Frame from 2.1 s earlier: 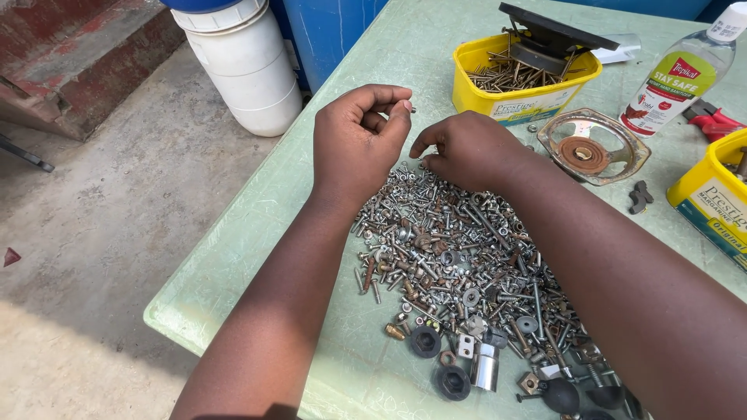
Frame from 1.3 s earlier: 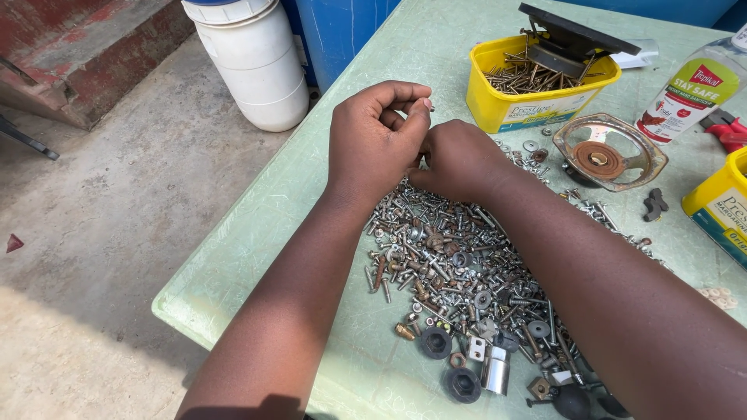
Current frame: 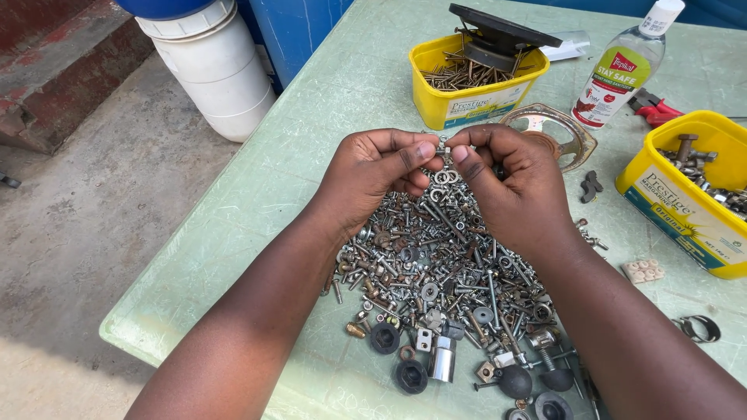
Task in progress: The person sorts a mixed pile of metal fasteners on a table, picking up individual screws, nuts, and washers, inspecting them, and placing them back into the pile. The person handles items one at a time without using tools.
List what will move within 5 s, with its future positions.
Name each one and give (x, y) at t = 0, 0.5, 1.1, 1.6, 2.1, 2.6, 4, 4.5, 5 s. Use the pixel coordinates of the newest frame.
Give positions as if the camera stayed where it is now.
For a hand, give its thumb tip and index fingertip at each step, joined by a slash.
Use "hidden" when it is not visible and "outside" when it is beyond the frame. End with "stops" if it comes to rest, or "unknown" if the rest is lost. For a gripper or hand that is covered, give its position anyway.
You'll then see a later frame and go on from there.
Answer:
left hand: (431, 149)/(438, 140) (442, 158)/(446, 147) (435, 152)/(444, 148) (436, 157)/(447, 148) (436, 154)/(446, 149) (439, 156)/(450, 146) (334, 182)/(340, 182) (332, 179)/(348, 184) (351, 184)/(356, 185)
right hand: (454, 147)/(450, 139) (468, 139)/(453, 167) (447, 169)/(467, 151) (450, 173)/(464, 149) (449, 173)/(467, 152) (448, 175)/(462, 151) (677, 101)/(684, 98) (570, 198)/(545, 205) (538, 204)/(518, 206)

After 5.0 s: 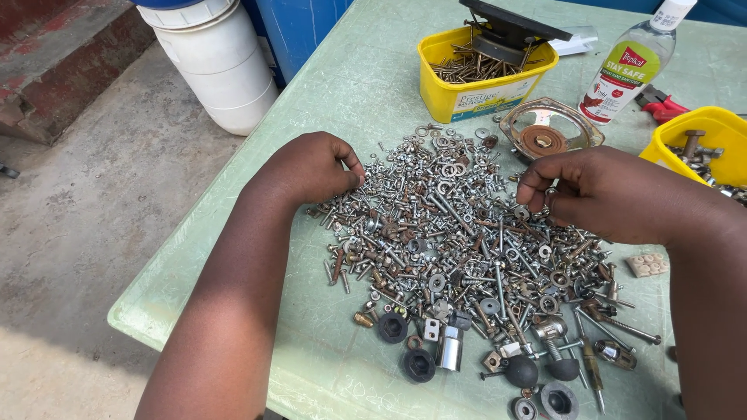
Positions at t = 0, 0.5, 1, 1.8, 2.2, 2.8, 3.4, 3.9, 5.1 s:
left hand: (355, 182)/(361, 184) (375, 188)/(371, 187) (380, 191)/(376, 189) (357, 174)/(366, 183) (382, 189)/(375, 194) (399, 224)/(372, 221) (422, 236)/(388, 223) (463, 234)/(448, 225) (473, 236)/(472, 229)
right hand: (546, 206)/(525, 208) (736, 151)/(705, 146) (579, 158)/(566, 162) (506, 210)/(484, 205) (500, 211)/(485, 204) (513, 209)/(486, 202) (586, 250)/(573, 243) (591, 239)/(586, 226) (591, 247)/(574, 235)

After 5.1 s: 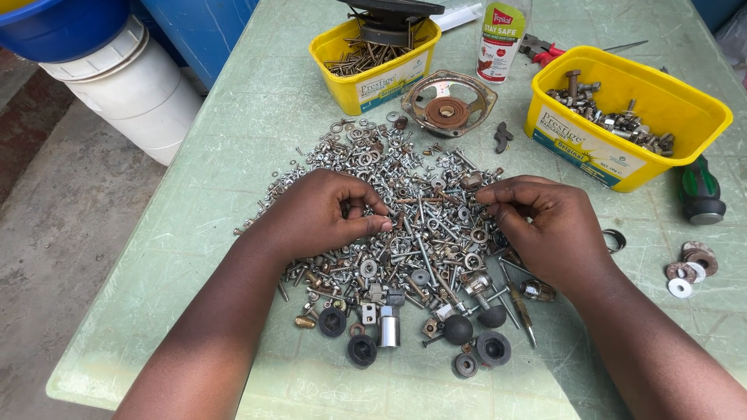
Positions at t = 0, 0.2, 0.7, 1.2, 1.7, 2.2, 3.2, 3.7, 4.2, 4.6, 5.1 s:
silver hex nut: hidden hidden hidden hidden hidden hidden hidden hidden (484, 204) (525, 177) (522, 177)
left hand: (385, 221)/(386, 214) (383, 219)/(385, 211) (384, 230)/(384, 217) (370, 212)/(369, 204) (343, 181)/(337, 180) (346, 191)/(346, 196) (356, 187)/(353, 168) (392, 220)/(394, 203) (397, 229)/(399, 210) (395, 235)/(398, 214) (400, 235)/(402, 217)
right hand: (498, 204)/(481, 197) (484, 208)/(471, 199) (491, 214)/(470, 212) (492, 207)/(476, 204) (489, 218)/(472, 213) (483, 208)/(472, 199) (483, 213)/(470, 202) (487, 219)/(469, 208) (486, 210)/(477, 197) (520, 185)/(522, 172) (534, 178)/(518, 165)

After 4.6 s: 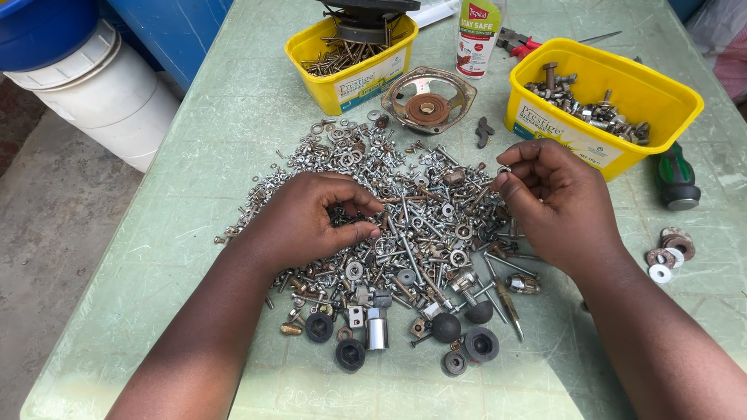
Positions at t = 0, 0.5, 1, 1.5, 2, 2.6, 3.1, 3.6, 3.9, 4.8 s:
silver hex nut: (504, 170) (501, 171) (496, 175) (495, 175) (497, 173) (514, 162) (513, 160) (480, 181) (465, 194) (463, 202)
left hand: (378, 233)/(380, 212) (383, 233)/(384, 215) (383, 234)/(386, 217) (383, 231)/(385, 216) (380, 230)/(382, 216) (380, 232)/(383, 216) (380, 233)/(384, 217) (383, 248)/(383, 226) stops
right hand: (499, 178)/(500, 165) (512, 171)/(496, 158) (511, 174)/(492, 162) (508, 183)/(488, 164) (503, 183)/(490, 163) (515, 170)/(507, 152) (509, 170)/(510, 153) (476, 196)/(476, 175) (464, 207)/(462, 186) (457, 216)/(464, 198)

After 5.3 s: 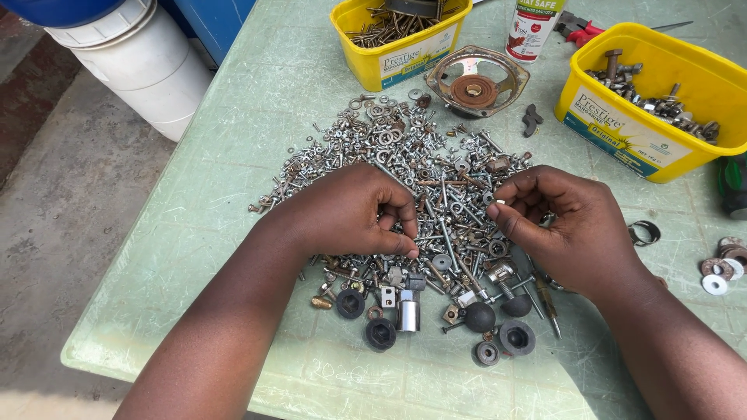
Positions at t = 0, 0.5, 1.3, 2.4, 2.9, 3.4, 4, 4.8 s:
silver hex nut: (500, 203) (484, 209) (478, 208) (483, 203) hidden hidden hidden hidden
left hand: (413, 258)/(409, 245) (365, 262)/(364, 249) (362, 272)/(370, 261) (412, 276)/(384, 260) (427, 273)/(390, 260) (412, 263)/(405, 264) (420, 248)/(394, 261) (369, 290)/(355, 267)
right hand: (490, 211)/(497, 204) (485, 218)/(482, 205) (479, 224)/(479, 200) (481, 219)/(486, 195) (472, 230)/(469, 201) (472, 228)/(471, 205) (455, 244)/(448, 227) (422, 274)/(419, 256)

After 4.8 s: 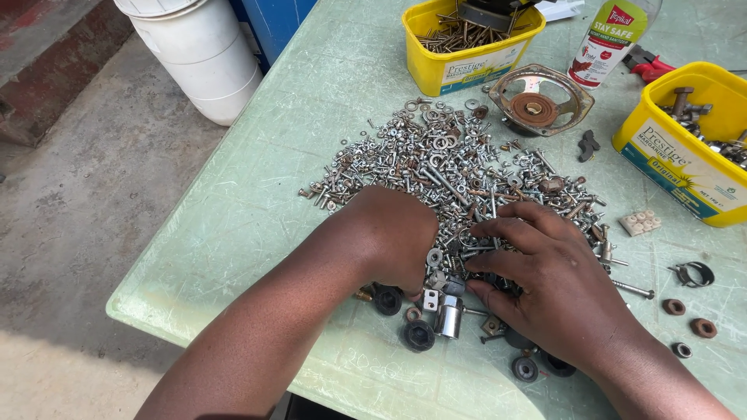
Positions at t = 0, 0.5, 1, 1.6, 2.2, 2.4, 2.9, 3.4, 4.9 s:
thin machine screw: hidden hidden hidden (399, 137) (371, 104) (363, 107) (366, 109) (382, 116) (467, 168)
tiny steel nut: hidden hidden hidden hidden hidden hidden hidden (440, 154) (475, 169)
left hand: (413, 295)/(400, 270) (425, 270)/(425, 257) (428, 197)/(437, 188) (399, 140)/(402, 129) (359, 104)/(374, 93) (347, 105)/(364, 98) (346, 105)/(363, 98) (378, 119)/(383, 105) (460, 171)/(469, 161)
right hand: (469, 287)/(468, 268) (479, 272)/(485, 259) (512, 241)/(512, 230) (460, 179)/(460, 174) (403, 115)/(390, 117) (390, 144)/(383, 138) (387, 143)/(387, 140) (444, 155)/(448, 150) (483, 172)/(480, 155)

